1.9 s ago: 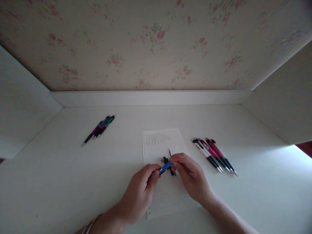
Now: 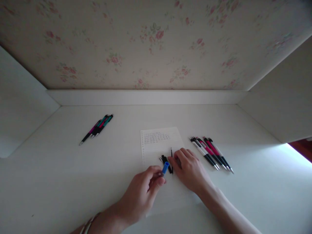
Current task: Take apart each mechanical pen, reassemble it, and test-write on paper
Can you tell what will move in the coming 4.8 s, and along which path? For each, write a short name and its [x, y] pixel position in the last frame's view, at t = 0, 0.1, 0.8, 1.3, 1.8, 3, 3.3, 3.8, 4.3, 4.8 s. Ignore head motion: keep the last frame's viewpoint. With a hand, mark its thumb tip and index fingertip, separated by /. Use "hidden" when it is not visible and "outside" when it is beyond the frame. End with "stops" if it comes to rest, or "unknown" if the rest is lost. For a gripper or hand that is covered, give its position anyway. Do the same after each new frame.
blue pen barrel: [165, 169] [166, 170] [168, 172] [170, 173] [169, 170] [158, 164] [158, 164] [159, 165] [162, 167] [168, 173]
thin ink refill: [172, 159] [175, 160] [181, 153] [183, 151] [176, 156] [160, 147] [160, 147] [162, 148] [167, 151] [176, 161]
small metal spring: [160, 160] [160, 160] [160, 160] [160, 160] [160, 160] hidden hidden hidden hidden [184, 152]
left hand: [164, 178]/[164, 175] [165, 180]/[166, 177] [165, 181]/[166, 184] [166, 182]/[165, 185] [165, 180]/[165, 185] [157, 169]/[161, 178] [157, 169]/[160, 178] [156, 170]/[160, 181] [159, 173]/[161, 183] [163, 180]/[164, 188]
right hand: [171, 156]/[175, 162] [174, 156]/[175, 161] [182, 151]/[181, 144] [191, 149]/[191, 148] [180, 157]/[180, 159] [169, 163]/[164, 157] [170, 162]/[166, 159] [172, 162]/[165, 157] [174, 157]/[171, 160] [188, 146]/[186, 143]

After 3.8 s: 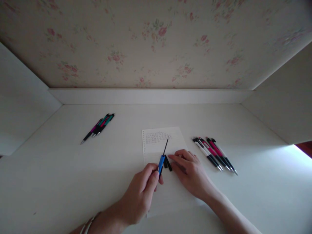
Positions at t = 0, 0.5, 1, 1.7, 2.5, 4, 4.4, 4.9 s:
blue pen barrel: [161, 165] [164, 168] [170, 174] stops
thin ink refill: [165, 149] [170, 152] [180, 162] [179, 162] [179, 162] [176, 161] [177, 162] [177, 164]
black pen front section: [165, 163] [165, 163] [165, 163] [165, 163] [165, 163] hidden [193, 146] [191, 148]
left hand: [158, 170]/[162, 181] [161, 174]/[163, 184] [165, 181]/[166, 189] stops
right hand: [174, 162]/[167, 157] [176, 158]/[173, 161] [191, 146]/[189, 143] [191, 149]/[189, 145] [190, 150]/[189, 146] [179, 157]/[174, 146] [192, 146]/[189, 145] [191, 147]/[188, 146]

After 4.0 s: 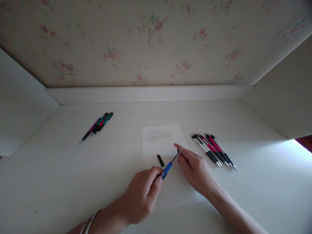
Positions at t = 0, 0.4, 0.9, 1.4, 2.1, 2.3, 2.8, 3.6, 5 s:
blue pen barrel: [167, 170] [168, 171] [168, 171] [168, 171] [167, 171] [167, 171] [168, 171] [165, 174] [163, 180]
black pen front section: hidden [190, 143] [188, 144] [189, 144] [193, 141] [191, 143] [188, 145] [175, 157] [177, 170]
left hand: [162, 177]/[163, 185] [163, 178]/[164, 186] [163, 178]/[164, 185] [163, 178]/[164, 186] [163, 179]/[164, 186] [163, 179]/[164, 186] [164, 178]/[164, 186] [166, 180]/[165, 182] [167, 185]/[168, 183]
right hand: [178, 154]/[173, 144] [190, 143]/[188, 142] [189, 144]/[186, 144] [192, 144]/[188, 142] [195, 142]/[195, 133] [193, 143]/[191, 134] [190, 147]/[186, 143] [175, 159]/[171, 153] [167, 177]/[168, 176]

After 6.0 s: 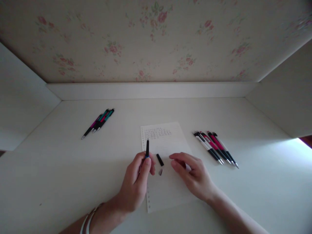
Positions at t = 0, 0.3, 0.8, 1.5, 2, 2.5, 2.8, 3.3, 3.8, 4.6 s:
blue pen barrel: [146, 162] [146, 165] [150, 168] [149, 167] [148, 171] stops
black pen front section: [148, 148] [154, 154] [159, 161] [157, 158] [157, 161] [160, 161] [157, 160] [159, 160] [159, 162] [156, 161]
silver pen tip cone: [161, 172] [163, 168] [166, 164] [169, 158] hidden hidden hidden hidden hidden hidden
left hand: [149, 159]/[154, 165] [150, 161]/[151, 154] [151, 164]/[158, 172] [151, 162]/[156, 171] [156, 164]/[156, 161] [155, 162]/[155, 176] [158, 165]/[158, 170] [155, 162]/[158, 172] [159, 165]/[158, 162] [158, 163]/[157, 161]
right hand: [173, 162]/[168, 160] [164, 174]/[157, 170] [169, 163]/[164, 162] [170, 159]/[167, 156] [171, 159]/[167, 158] [171, 157]/[167, 157] [171, 159]/[167, 158] [171, 159]/[168, 161] [170, 160]/[168, 159] [164, 167]/[159, 162]

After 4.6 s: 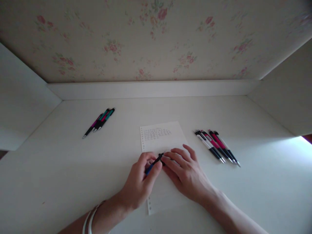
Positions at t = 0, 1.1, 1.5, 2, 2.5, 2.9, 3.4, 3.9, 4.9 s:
blue pen barrel: [148, 170] [153, 173] [154, 174] [152, 172] [155, 171] [157, 172] stops
black pen front section: [157, 160] [166, 162] [164, 165] [162, 161] [165, 161] [167, 164] [168, 165] stops
black rubber grip sleeve: [162, 160] [182, 149] [171, 161] [161, 162] [165, 162] [167, 164] [167, 166] stops
silver pen tip cone: hidden hidden hidden [170, 159] [178, 153] [176, 159] [174, 161] [175, 163] [175, 165]
left hand: [159, 162]/[158, 159] [164, 166]/[166, 169] [166, 168]/[166, 169] [162, 166]/[166, 162] [164, 168]/[166, 161] [165, 171]/[169, 163] [165, 172]/[169, 165] [166, 173]/[169, 166] [166, 174]/[170, 168]
right hand: [165, 166]/[160, 160] [183, 150]/[182, 143] [173, 163]/[172, 154] [174, 159]/[170, 152] [177, 156]/[176, 153] [177, 161]/[175, 157] [174, 161]/[172, 158] [176, 160]/[175, 145] [175, 163]/[173, 151]

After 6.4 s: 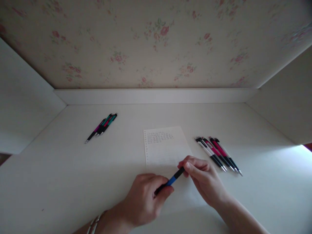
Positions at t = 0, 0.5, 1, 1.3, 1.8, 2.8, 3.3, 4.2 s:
blue pen barrel: [169, 183] [178, 181] [177, 177] [175, 181] [209, 142] [181, 135] [181, 136] [180, 182]
black pen front section: [179, 172] [184, 164] [182, 163] [180, 162] [175, 153] [170, 139] [170, 138] [181, 160]
black rubber grip sleeve: [179, 172] [184, 164] [182, 163] [180, 162] [176, 152] [170, 138] [170, 138] [181, 161]
silver pen tip cone: [188, 159] [188, 152] [185, 151] [182, 153] [175, 148] [165, 141] [165, 140] [183, 149]
left hand: [171, 186]/[167, 194] [189, 231]/[184, 193] [186, 220]/[180, 192] [187, 226]/[180, 202] [178, 200]/[182, 193] [177, 201]/[172, 204] [177, 202]/[173, 203] [183, 226]/[180, 194]
right hand: [182, 164]/[181, 173] [188, 150]/[180, 142] [181, 160]/[174, 158] [178, 163]/[170, 162] [190, 148]/[193, 143] [166, 135]/[165, 139] [167, 135]/[166, 139] [168, 157]/[175, 166]

